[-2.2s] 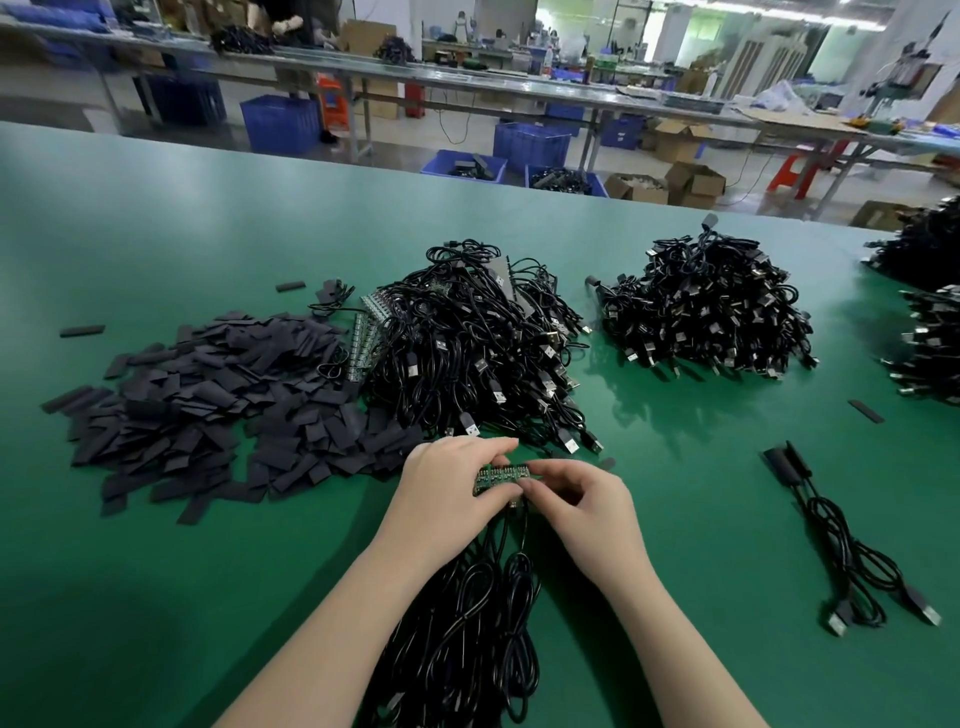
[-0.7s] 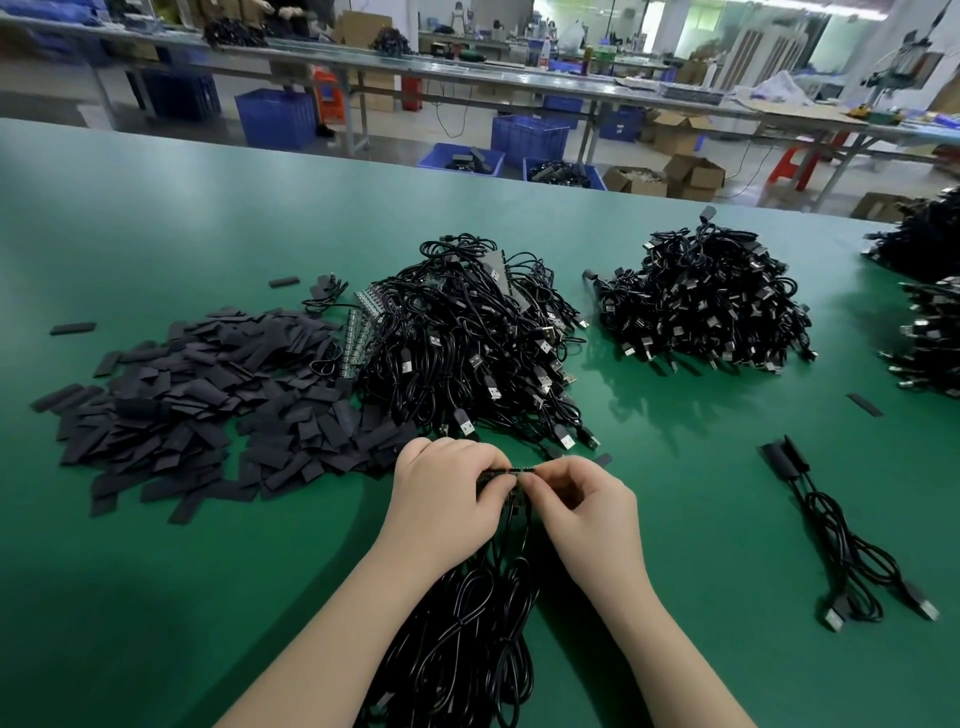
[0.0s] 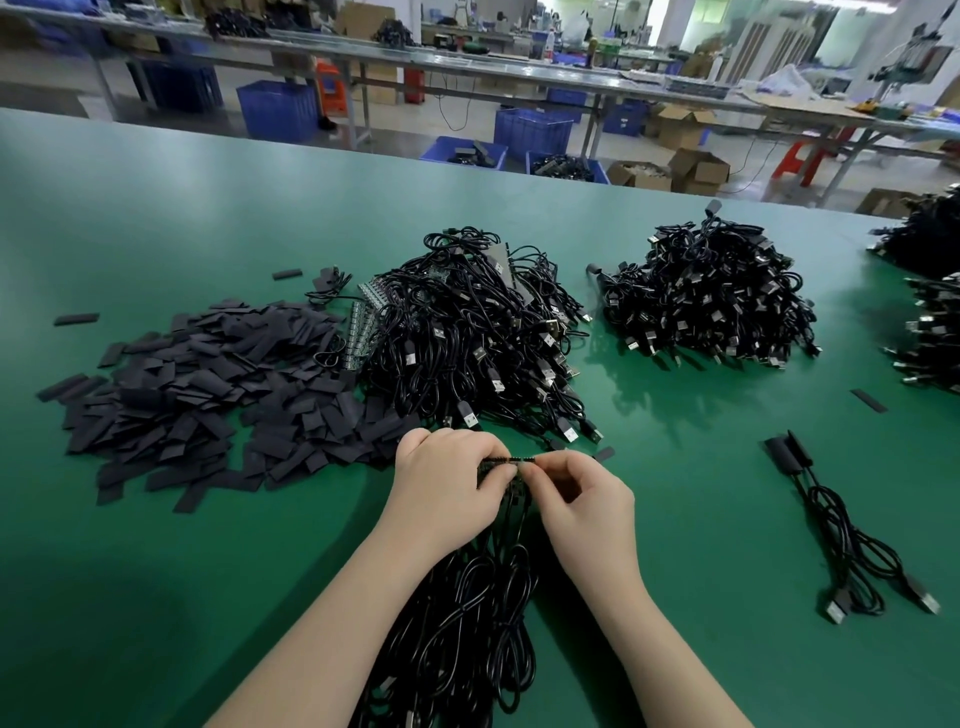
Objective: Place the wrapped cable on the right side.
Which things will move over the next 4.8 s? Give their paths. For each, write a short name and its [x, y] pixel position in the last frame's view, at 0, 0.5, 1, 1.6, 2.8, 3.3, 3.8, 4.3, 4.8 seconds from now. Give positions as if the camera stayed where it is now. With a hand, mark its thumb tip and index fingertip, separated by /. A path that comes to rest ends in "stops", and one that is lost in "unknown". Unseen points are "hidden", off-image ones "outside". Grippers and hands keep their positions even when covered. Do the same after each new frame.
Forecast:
left hand: [512, 454]/[510, 458] [516, 456]/[510, 462] [514, 453]/[510, 451] [499, 460]/[509, 450] [533, 467]/[533, 456] [527, 457]/[524, 448] [546, 473]/[557, 478] [527, 456]/[538, 442] [519, 455]/[522, 445]
right hand: [523, 467]/[522, 470] [516, 465]/[521, 470] [521, 463]/[524, 475] [515, 465]/[524, 475] [534, 460]/[535, 447] [587, 437]/[571, 438] [607, 419]/[565, 397] [533, 452]/[528, 446] [528, 447]/[526, 445]

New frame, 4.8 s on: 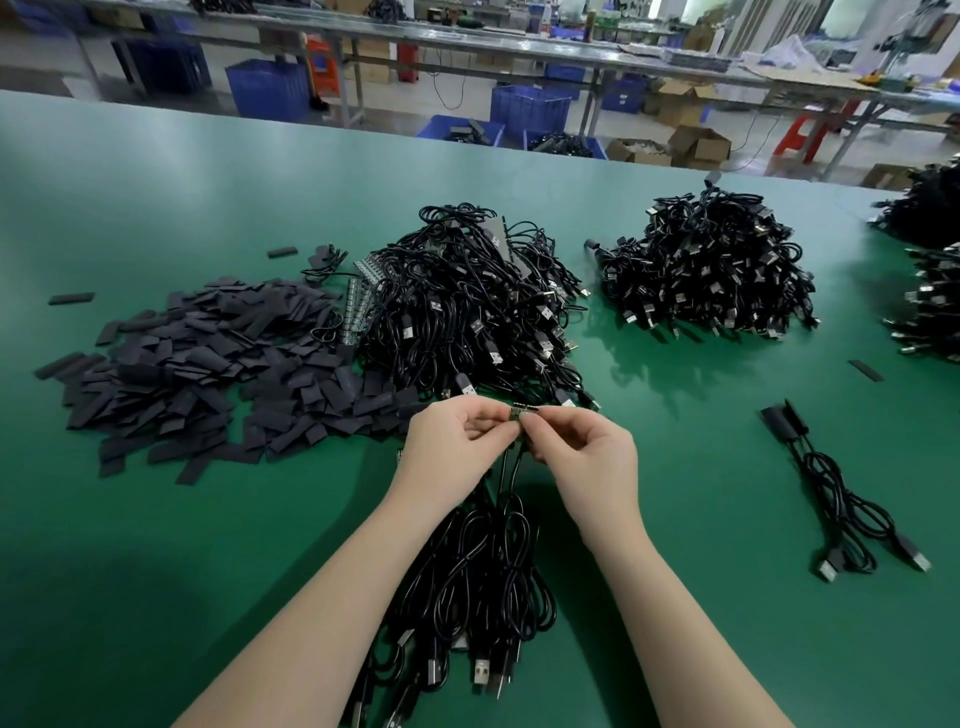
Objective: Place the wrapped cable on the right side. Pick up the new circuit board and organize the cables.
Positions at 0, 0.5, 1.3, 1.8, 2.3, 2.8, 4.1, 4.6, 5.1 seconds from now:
left hand: [517, 425]/[519, 414] [507, 421]/[514, 418] [519, 425]/[524, 418] [512, 425]/[514, 427] [512, 429]/[507, 433] [514, 427]/[515, 402] unknown
right hand: [526, 417]/[523, 414] [520, 416]/[524, 422] [527, 413]/[527, 416] [521, 416]/[523, 414] [522, 419]/[526, 429] [627, 397]/[629, 406] [395, 381]/[373, 372] unknown

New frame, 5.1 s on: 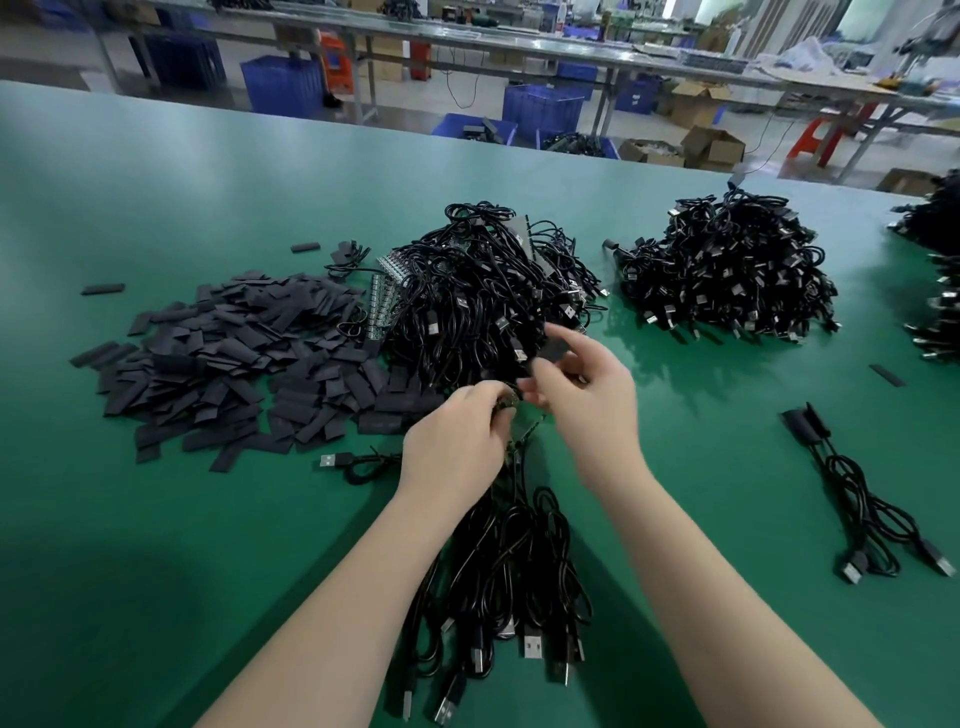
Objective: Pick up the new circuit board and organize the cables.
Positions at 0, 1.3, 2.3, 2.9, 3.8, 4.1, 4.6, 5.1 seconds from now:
coiled black USB cable with small circuit board: [375, 467] [394, 460] stops
flat black tape sleeve: [550, 353] [569, 419] [578, 418] stops
left hand: [508, 403]/[507, 387] [544, 421]/[552, 417] [538, 426]/[556, 401] [536, 428]/[551, 409] stops
right hand: [538, 362]/[538, 328] [550, 423]/[554, 417] [561, 419]/[572, 413] stops

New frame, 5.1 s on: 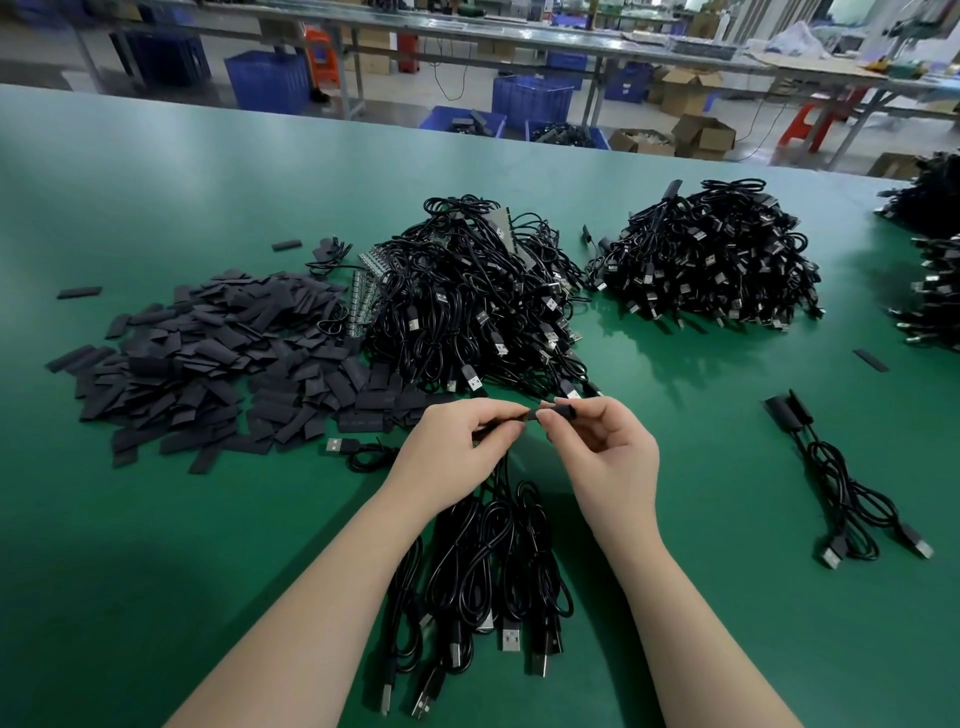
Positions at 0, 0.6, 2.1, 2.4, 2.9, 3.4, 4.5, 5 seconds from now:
coiled black USB cable with small circuit board: [374, 458] [375, 457] [376, 457] [376, 456] [387, 451] stops

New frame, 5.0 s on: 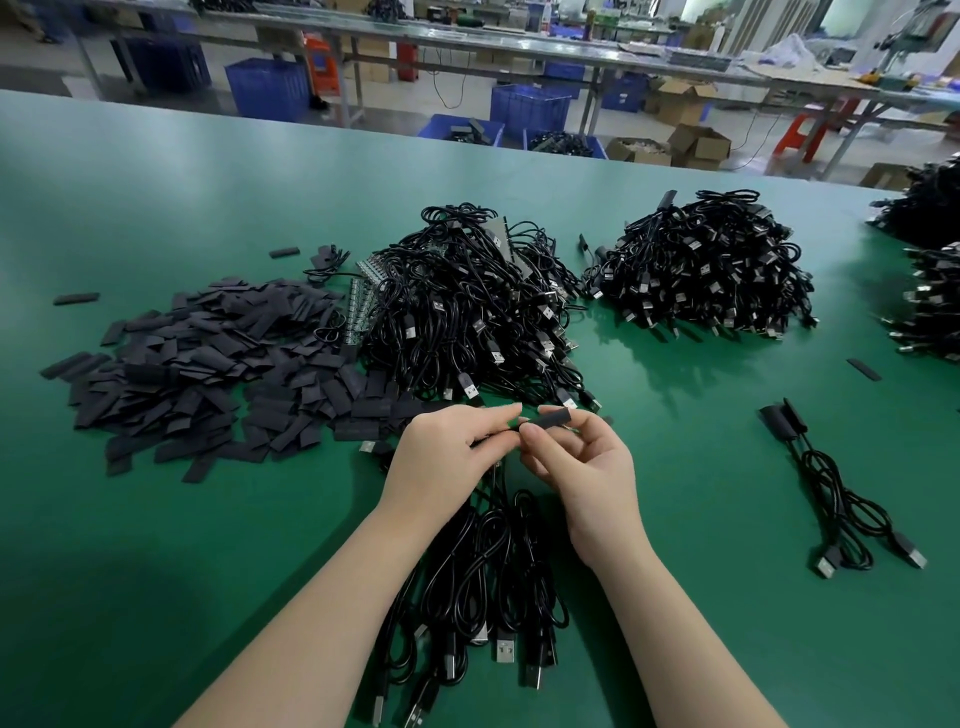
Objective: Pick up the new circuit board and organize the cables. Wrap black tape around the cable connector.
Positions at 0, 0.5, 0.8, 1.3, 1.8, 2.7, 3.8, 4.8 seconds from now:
bundle of black USB cables with green circuit boards: [482, 575] [482, 575] [482, 575] [482, 575] [482, 575] [482, 575] [449, 591] [451, 587]
coiled black USB cable with small circuit board: [384, 455] [382, 461] [383, 460] [527, 425] [821, 522] [854, 499] stops
coiled black USB cable with small circuit board: hidden hidden hidden hidden hidden hidden [581, 519] [602, 552]
flat black tape sleeve: [549, 419] [538, 415] [538, 407] [588, 398] [724, 384] [796, 419] stops
left hand: [515, 433]/[520, 407] [510, 435]/[524, 411] [496, 427]/[515, 401] [521, 429]/[521, 432] [479, 401]/[488, 387] [495, 439]/[500, 436] [475, 463]/[504, 480] [464, 453]/[511, 464]
right hand: [522, 429]/[537, 414] [522, 428]/[542, 379] [511, 429]/[544, 379] [540, 413]/[525, 414] [749, 410]/[746, 423] [507, 418]/[539, 452] [607, 376]/[597, 389] [599, 408]/[577, 407]

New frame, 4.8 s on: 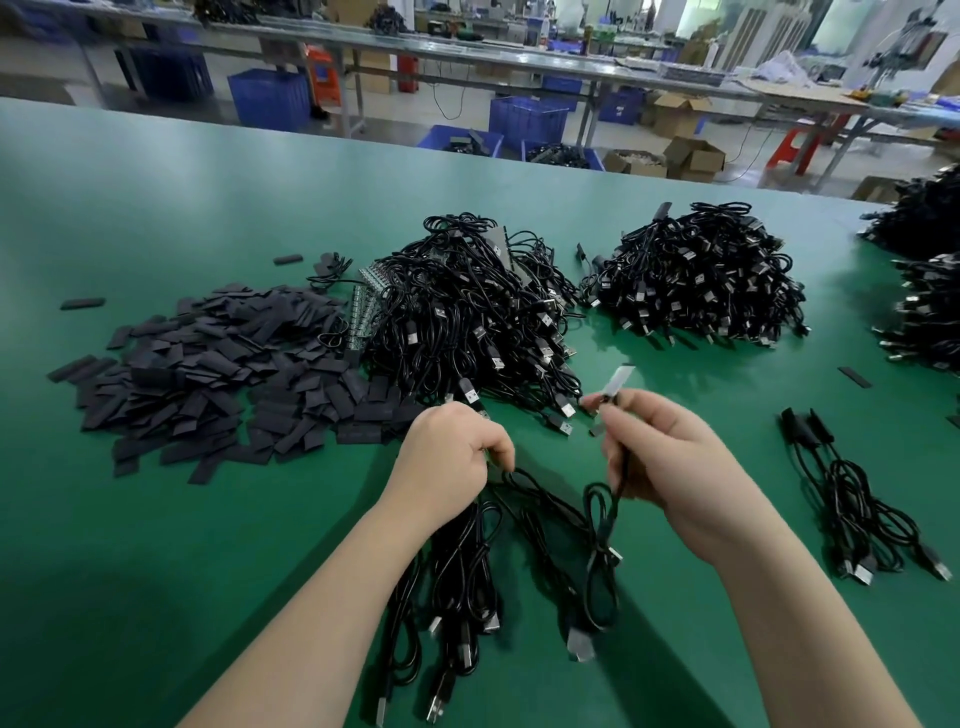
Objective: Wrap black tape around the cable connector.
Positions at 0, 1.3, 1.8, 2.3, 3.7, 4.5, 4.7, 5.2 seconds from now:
bundle of black USB cables with green circuit boards: [453, 585] [476, 581] stops
coiled black USB cable with small circuit board: [600, 552] [364, 449] [353, 466] [342, 485] [373, 478] stops
flat black tape sleeve: hidden hidden hidden [504, 362] [553, 422] stops
left hand: [465, 456]/[511, 467] [503, 416]/[497, 412] unknown
right hand: [597, 412]/[575, 411] [539, 408]/[534, 365] [380, 396]/[375, 396] [502, 359]/[497, 334] [539, 431]/[539, 416] [539, 427]/[548, 425] stops

